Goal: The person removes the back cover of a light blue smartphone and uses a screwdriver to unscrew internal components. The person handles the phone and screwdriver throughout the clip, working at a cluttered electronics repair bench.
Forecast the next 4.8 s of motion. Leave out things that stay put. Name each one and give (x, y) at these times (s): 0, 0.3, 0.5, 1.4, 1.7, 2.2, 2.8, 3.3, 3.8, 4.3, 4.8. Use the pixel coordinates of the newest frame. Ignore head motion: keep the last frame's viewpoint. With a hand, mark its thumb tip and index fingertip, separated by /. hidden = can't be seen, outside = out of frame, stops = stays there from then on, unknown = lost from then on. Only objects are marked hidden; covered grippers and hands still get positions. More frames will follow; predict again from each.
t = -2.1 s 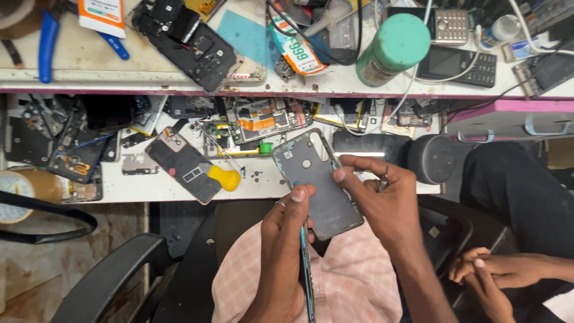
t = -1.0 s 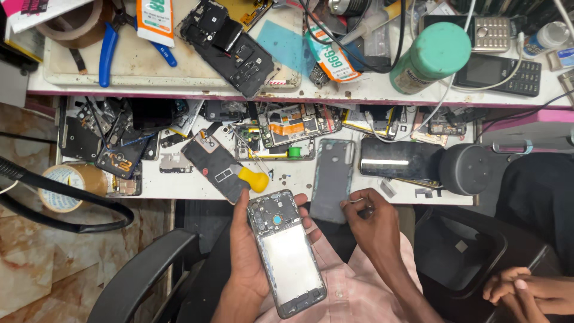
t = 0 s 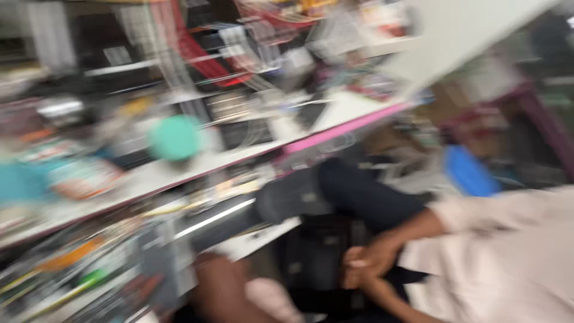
light blue smartphone body: outside outside outside outside outside outside outside (162, 314) outside outside outside
silver precision screwdriver with red cap: hidden hidden hidden hidden (238, 257) (245, 279) (274, 277) (287, 261) (287, 266) (290, 277) (242, 294)
right hand: (175, 262)/(186, 266) (192, 256)/(206, 260) (196, 253)/(209, 257) (198, 253)/(216, 251) (231, 268)/(226, 262) (251, 289)/(234, 272) (268, 265)/(266, 258) (282, 254)/(273, 230) (280, 253)/(285, 240) (306, 249)/(278, 263) (230, 298)/(250, 278)

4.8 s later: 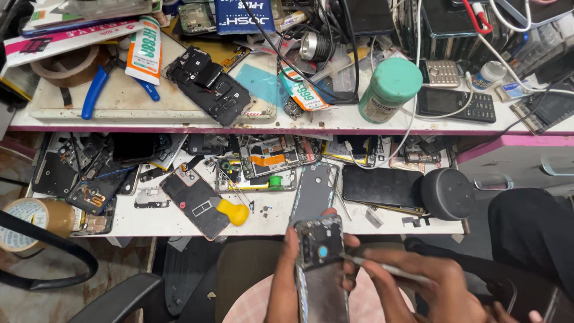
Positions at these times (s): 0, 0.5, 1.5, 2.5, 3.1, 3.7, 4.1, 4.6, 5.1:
light blue smartphone body: (322, 274) (313, 262) (300, 243) (301, 241) (298, 242) (295, 244) (302, 247) (294, 252) (298, 260)
silver precision screwdriver with red cap: (390, 269) (358, 250) (351, 212) (353, 226) (347, 210) (361, 205) (350, 209) (370, 211) (362, 231)
left hand: (284, 231)/(329, 215) (277, 216)/(319, 204) (268, 199)/(307, 189) (267, 199)/(304, 186) (265, 198)/(301, 187) (264, 201)/(307, 198) (274, 200)/(319, 202) (266, 205)/(317, 217) (265, 215)/(316, 215)
right hand: (377, 266)/(406, 258) (347, 249)/(352, 240) (342, 212)/(346, 190) (340, 218)/(358, 209) (342, 212)/(356, 191) (355, 205)/(371, 190) (346, 212)/(359, 194) (364, 211)/(380, 196) (359, 228)/(374, 217)

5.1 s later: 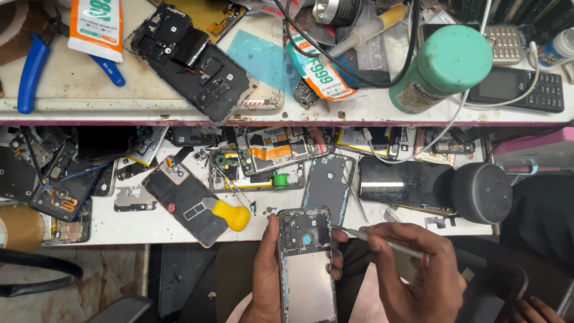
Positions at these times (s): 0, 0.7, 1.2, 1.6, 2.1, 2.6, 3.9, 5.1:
silver precision screwdriver with red cap: (384, 242) (385, 230) (369, 220) (380, 218) (382, 222) (375, 224) (379, 234) (363, 218)
left hand: (268, 216)/(327, 215) (273, 219)/(332, 225) (273, 214)/(330, 223) (274, 214)/(330, 220) (271, 213)/(330, 224) (271, 214)/(325, 216) (280, 215)/(332, 206) (283, 215)/(326, 203)
right hand: (380, 237)/(400, 227) (367, 224)/(387, 222) (373, 227)/(374, 195) (374, 217)/(388, 191) (379, 220)/(396, 202) (372, 225)/(386, 206) (373, 231)/(390, 218) (366, 228)/(371, 201)

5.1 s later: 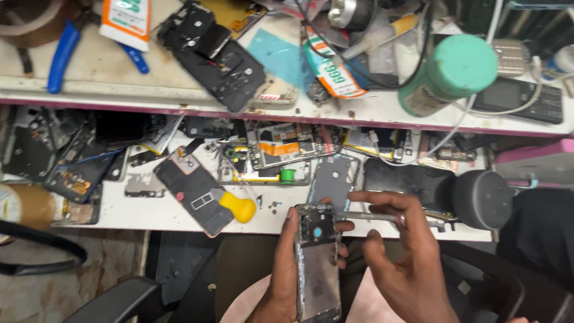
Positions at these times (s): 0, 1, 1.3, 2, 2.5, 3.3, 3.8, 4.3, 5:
light blue smartphone body: (318, 263) (318, 262) (320, 258) (324, 268) (329, 270) (310, 257) (325, 262) (318, 261) (319, 252)
silver precision screwdriver with red cap: (366, 216) (381, 214) (376, 217) (385, 239) (387, 246) (375, 214) (375, 212) (375, 208) (370, 201)
left hand: (288, 210)/(330, 202) (283, 208)/(332, 202) (289, 202)/(338, 202) (297, 214)/(343, 207) (303, 216)/(344, 207) (285, 203)/(328, 195) (300, 205)/(341, 195) (292, 206)/(334, 196) (280, 199)/(331, 192)
right hand: (369, 226)/(375, 200) (382, 218)/(397, 200) (374, 221)/(387, 205) (380, 240)/(396, 231) (377, 238)/(393, 238) (368, 223)/(373, 204) (373, 215)/(382, 186) (369, 207)/(383, 186) (364, 201)/(380, 182)

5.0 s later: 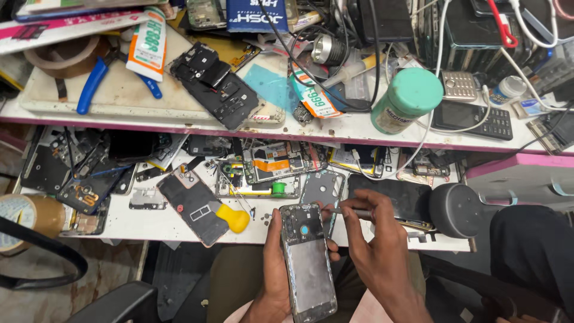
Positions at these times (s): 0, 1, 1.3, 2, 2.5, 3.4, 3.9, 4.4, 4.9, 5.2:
light blue smartphone body: (309, 262) (313, 268) (314, 273) (313, 270) (312, 266) (305, 268) (310, 267) (305, 265) (322, 273) (321, 274)
silver precision screwdriver with red cap: (353, 212) (349, 234) (352, 234) (347, 222) (349, 221) (360, 224) (352, 217) (364, 222) (368, 264) (363, 265)
left hand: (272, 212)/(320, 206) (282, 219)/(320, 203) (285, 223)/(321, 207) (283, 220)/(320, 206) (283, 218)/(318, 204) (273, 219)/(308, 205) (278, 216)/(323, 210) (276, 214)/(320, 206) (290, 219)/(337, 208) (290, 220)/(334, 209)
right hand: (348, 212)/(362, 194) (339, 232)/(354, 221) (341, 224)/(355, 225) (343, 223)/(351, 197) (348, 225)/(359, 190) (356, 223)/(372, 199) (349, 220)/(362, 195) (359, 225)/(374, 202) (366, 259)/(382, 242) (361, 260)/(378, 245)

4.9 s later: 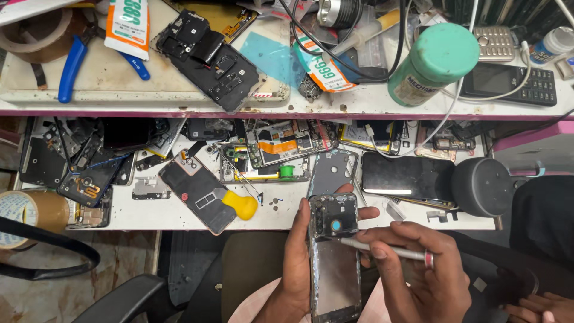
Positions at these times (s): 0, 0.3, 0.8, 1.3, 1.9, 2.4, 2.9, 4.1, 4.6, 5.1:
silver precision screwdriver with red cap: (384, 249) (379, 249) (378, 251) (359, 236) (354, 228) (359, 226) (371, 225) (362, 229) (381, 220) (373, 226)
left hand: (299, 203)/(349, 189) (299, 204)/(345, 189) (297, 204)/(340, 187) (296, 210)/(331, 194) (292, 202)/(332, 187) (294, 202)/(330, 188) (291, 199)/(327, 185) (294, 202)/(331, 190) stops
right hand: (382, 243)/(399, 225) (377, 244)/(395, 228) (372, 240)/(391, 228) (349, 241)/(355, 217) (359, 234)/(361, 191) (363, 230)/(367, 192) (370, 224)/(380, 197) (358, 237)/(368, 202) (379, 220)/(393, 191) (371, 225)/(384, 198)

